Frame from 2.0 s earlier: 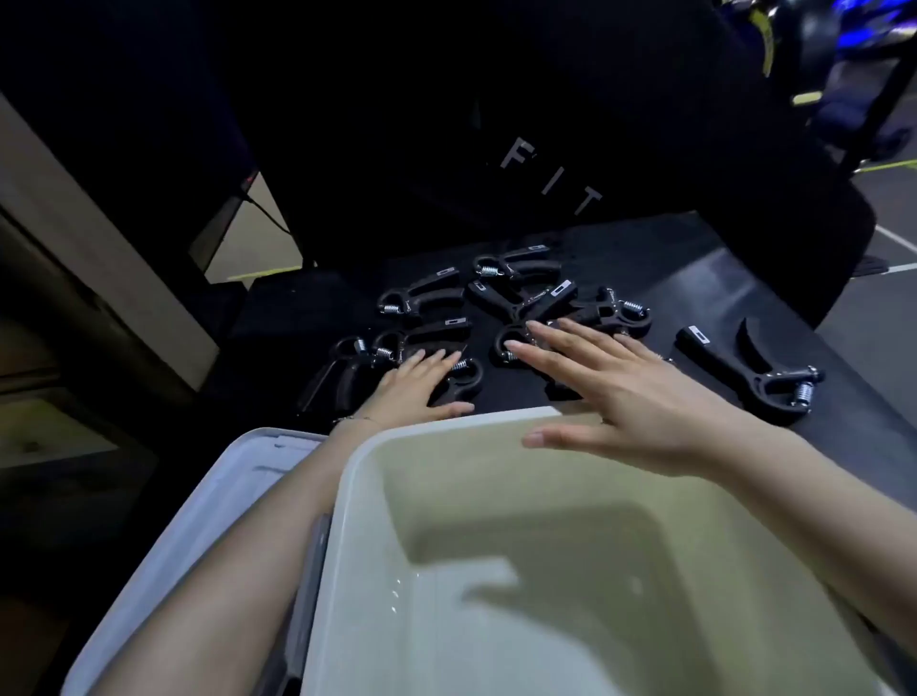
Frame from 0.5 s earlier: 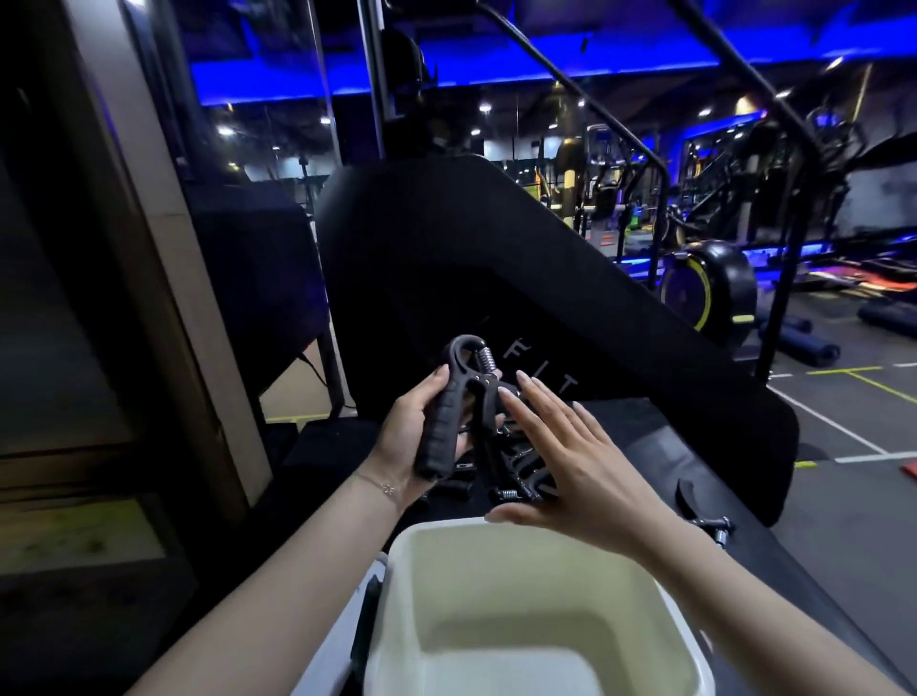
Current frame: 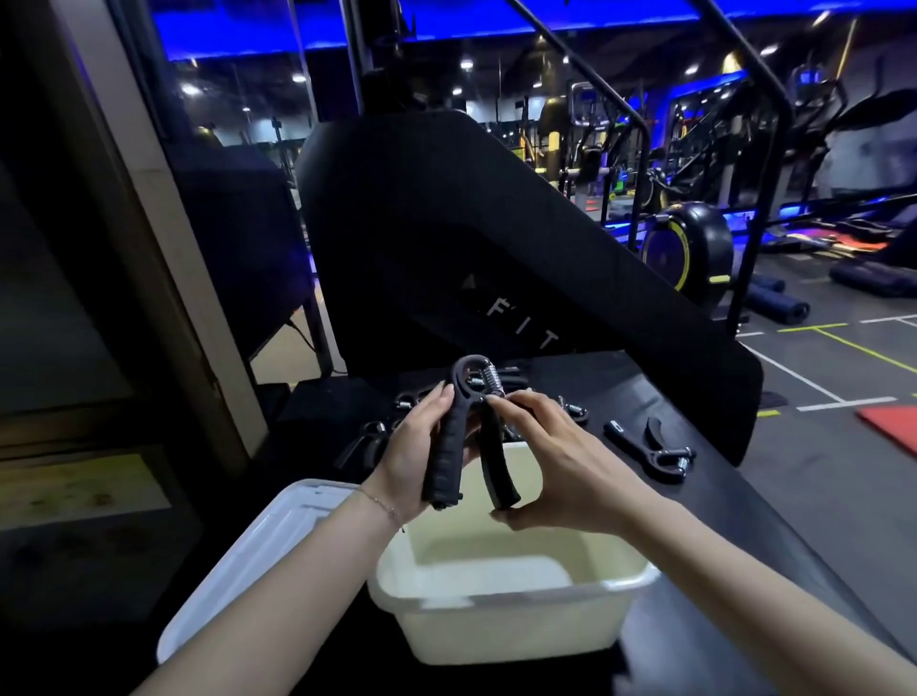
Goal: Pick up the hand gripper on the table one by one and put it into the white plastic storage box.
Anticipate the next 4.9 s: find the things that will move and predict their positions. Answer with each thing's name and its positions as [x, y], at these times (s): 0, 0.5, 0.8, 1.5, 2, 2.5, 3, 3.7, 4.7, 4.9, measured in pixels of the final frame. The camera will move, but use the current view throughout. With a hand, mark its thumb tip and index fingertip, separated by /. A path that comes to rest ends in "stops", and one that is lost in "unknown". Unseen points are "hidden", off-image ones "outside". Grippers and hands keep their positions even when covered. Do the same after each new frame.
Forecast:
black hand gripper: [473, 426] [471, 481] [468, 511] [440, 559] [442, 579] [445, 583] [446, 580] [450, 565] stops
black hand gripper: [430, 420] [430, 420] [430, 420] [430, 420] [430, 420] [446, 425] [450, 399] [444, 298] [470, 453] [463, 444]
left hand: [453, 387]/[486, 379] [399, 433]/[401, 395] [404, 431]/[389, 385] [430, 445]/[420, 402] [448, 450]/[438, 415] [450, 442]/[446, 414] [452, 414]/[447, 378] [463, 329]/[433, 275] [495, 495]/[446, 420] [489, 481]/[444, 410]
right hand: [493, 517]/[485, 389] [504, 556]/[478, 441] [501, 576]/[471, 471] [488, 604]/[463, 530] [482, 632]/[467, 558] [493, 637]/[481, 562] [492, 645]/[493, 569] [465, 391]/[475, 365] [466, 542]/[479, 399] [465, 519]/[471, 381]

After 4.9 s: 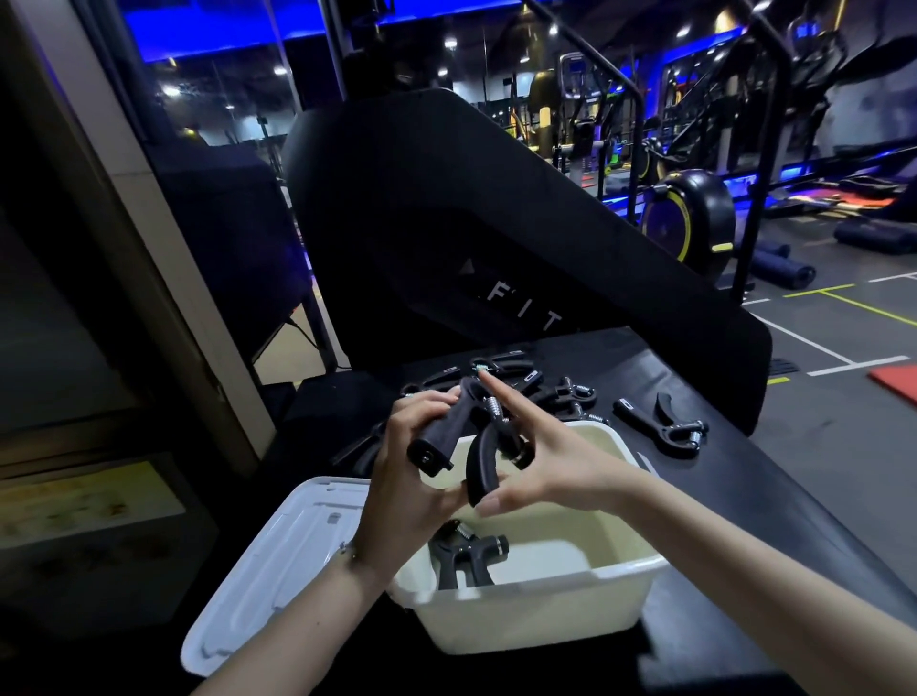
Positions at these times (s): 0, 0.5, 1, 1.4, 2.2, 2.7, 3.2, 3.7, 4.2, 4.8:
black hand gripper: [467, 433] [468, 372] [471, 494] [464, 537] [460, 553] stops
black hand gripper: [361, 449] [361, 449] [361, 449] [361, 449] [361, 449] [386, 432] [394, 358] [430, 300] [474, 388] [468, 466]
left hand: [498, 469]/[447, 399] [445, 409]/[433, 306] [429, 409]/[415, 331] [415, 423]/[393, 367] [413, 454]/[385, 418] [408, 448]/[392, 421] [418, 384]/[404, 338] [458, 351]/[440, 269] [519, 442]/[483, 344] [471, 410]/[476, 363]
right hand: [476, 509]/[474, 368] [484, 465]/[474, 299] [500, 570]/[451, 436] [507, 605]/[442, 494] [497, 611]/[438, 507] [499, 613]/[439, 506] [466, 524]/[447, 433] [471, 351]/[484, 282] [472, 372]/[469, 373] [483, 416]/[474, 420]

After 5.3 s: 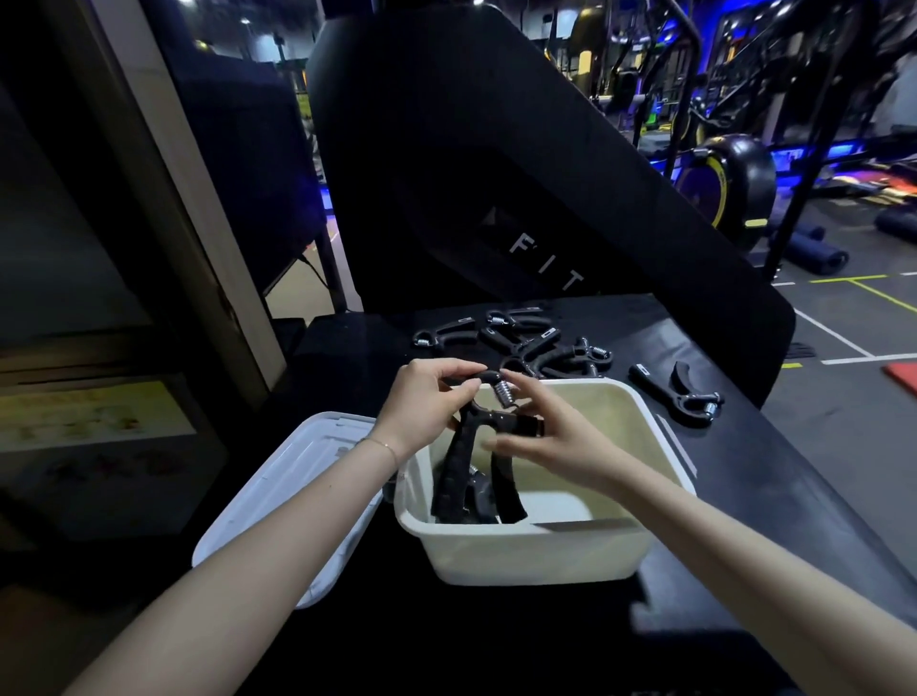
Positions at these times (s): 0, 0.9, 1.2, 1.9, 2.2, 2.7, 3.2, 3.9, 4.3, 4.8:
black hand gripper: [480, 442] [476, 466] [471, 467] [466, 481] [462, 483] [459, 466] [460, 484] [467, 488] stops
black hand gripper: [443, 336] [443, 336] [443, 336] [443, 336] [443, 336] [443, 336] [457, 334] [470, 285] [509, 329] [533, 396]
left hand: [477, 380]/[486, 366] [453, 358]/[461, 331] [467, 327]/[468, 285] [464, 363]/[451, 321] [467, 359]/[452, 327] [459, 348]/[451, 329] [457, 355]/[448, 346] [469, 318]/[463, 298] [497, 371]/[496, 283] [540, 407]/[511, 348]
right hand: [484, 442]/[490, 374] [506, 522]/[487, 413] [495, 527]/[485, 430] [483, 540]/[480, 461] [483, 522]/[491, 484] [499, 466]/[490, 485] [484, 527]/[496, 489] [494, 488]/[485, 405] [561, 357]/[553, 337] [546, 452]/[517, 401]

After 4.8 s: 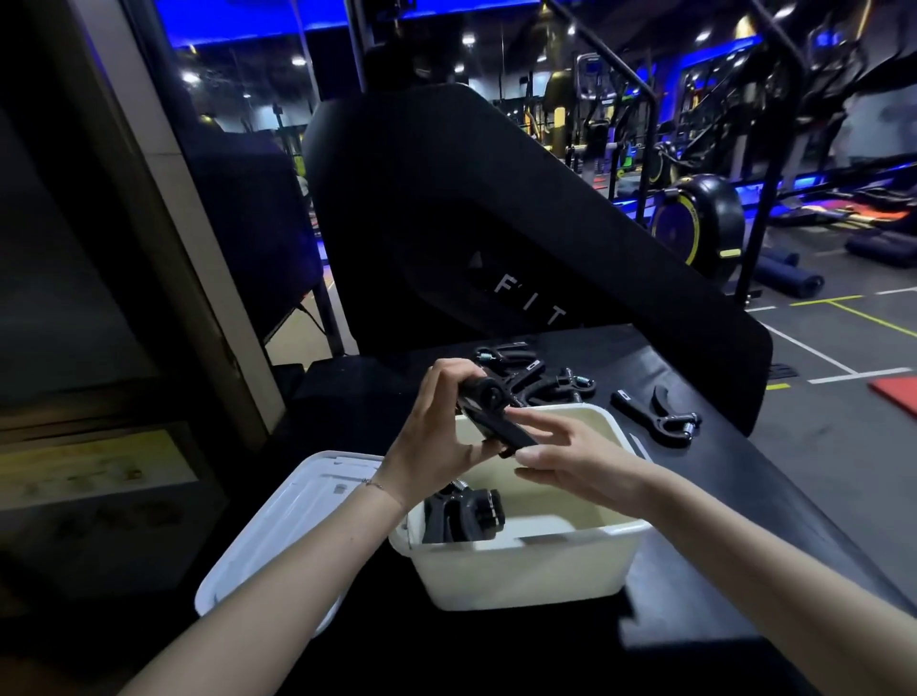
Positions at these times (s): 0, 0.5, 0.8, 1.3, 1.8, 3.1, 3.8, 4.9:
black hand gripper: [490, 412] [485, 435] [459, 489] [449, 508] [466, 507] stops
black hand gripper: [527, 383] [527, 383] [527, 383] [527, 383] [527, 383] [508, 394] [519, 285] [560, 402]
left hand: [512, 429]/[484, 377] [436, 428]/[428, 344] [447, 434]/[439, 365] [458, 444]/[452, 385] [502, 493]/[500, 429] [516, 539]/[521, 465] [540, 402]/[525, 325] [585, 406]/[575, 344]
right hand: [516, 466]/[491, 423] [510, 500]/[500, 415] [500, 537]/[481, 466] [488, 544]/[485, 493] [524, 452]/[509, 445] [514, 416]/[506, 384] [504, 305]/[513, 276] [566, 353]/[527, 385]

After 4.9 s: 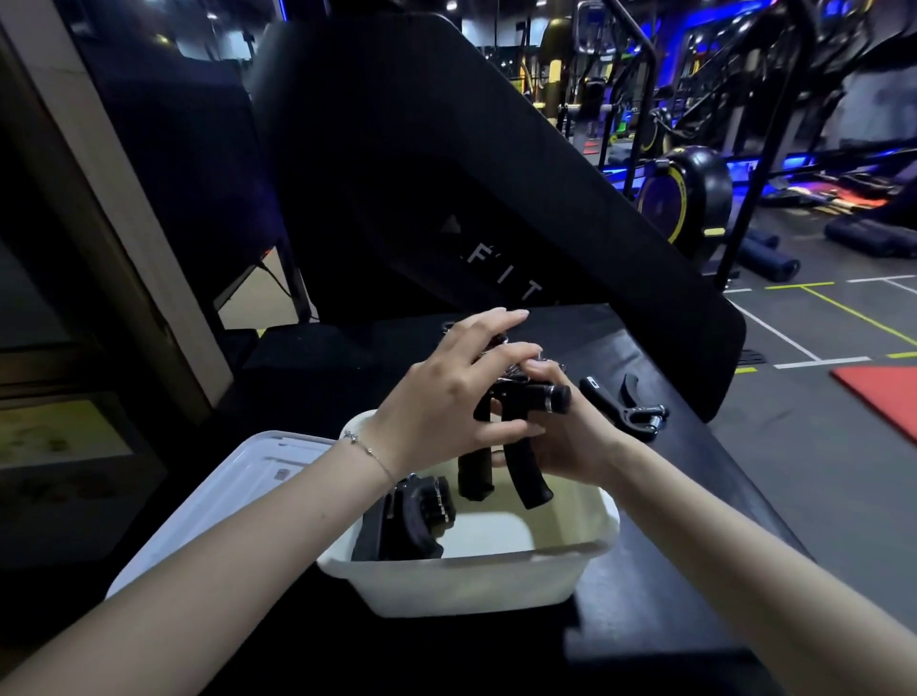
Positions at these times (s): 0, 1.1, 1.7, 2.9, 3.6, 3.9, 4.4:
black hand gripper: [509, 416] [511, 501] [509, 532] [518, 526] [508, 527] stops
black hand gripper: [626, 409] [626, 409] [623, 399] [617, 307] [545, 301] [530, 379] [499, 328]
left hand: [539, 418]/[535, 343] [539, 488]/[518, 453] [538, 517]/[517, 481] [536, 516]/[534, 485] [529, 370]/[514, 242] [500, 369]/[511, 303] [474, 326]/[461, 316]
right hand: [521, 357]/[475, 389] [584, 395]/[592, 373] [604, 414]/[615, 389] [604, 316]/[610, 302] [528, 275]/[518, 275] [500, 336]/[486, 347] [538, 319]/[514, 309]

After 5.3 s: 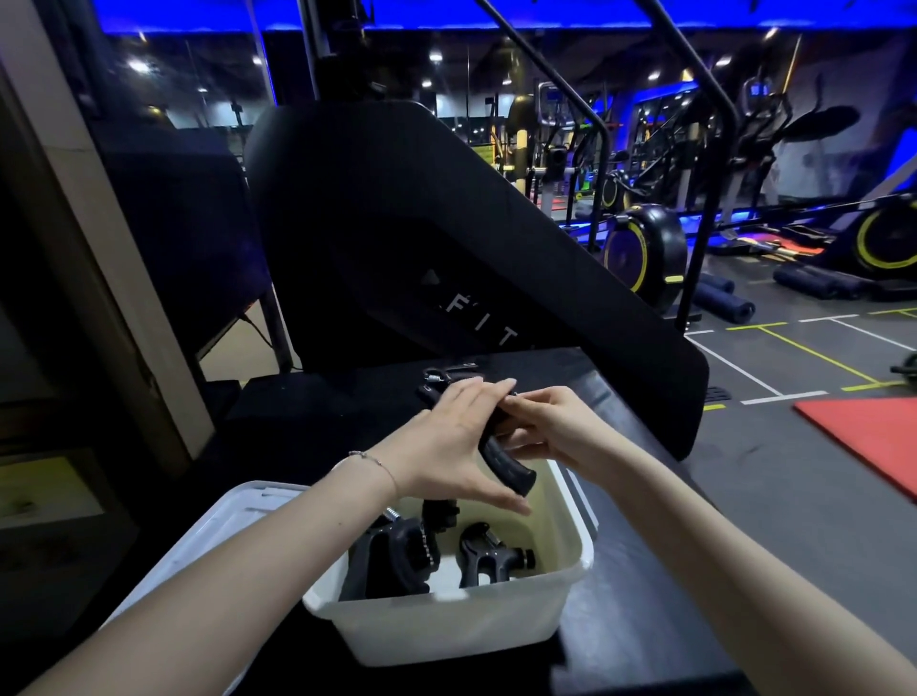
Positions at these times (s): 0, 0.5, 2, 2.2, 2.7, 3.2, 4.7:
black hand gripper: [484, 448] [497, 491] [490, 553] stops
black hand gripper: [518, 427] [518, 427] [518, 427] [518, 427] [512, 432] [534, 369] [455, 347]
left hand: [527, 504]/[515, 370] [538, 545]/[525, 443] [533, 518]/[537, 491] [520, 485]/[532, 452] [506, 502]/[526, 456] [512, 446]/[517, 393] [454, 350]/[460, 328]
right hand: [500, 397]/[484, 415] [546, 408]/[536, 424] [546, 413]/[540, 411] [524, 438]/[533, 415] [524, 453]/[526, 437] [546, 399]/[561, 359] [498, 328]/[487, 327]

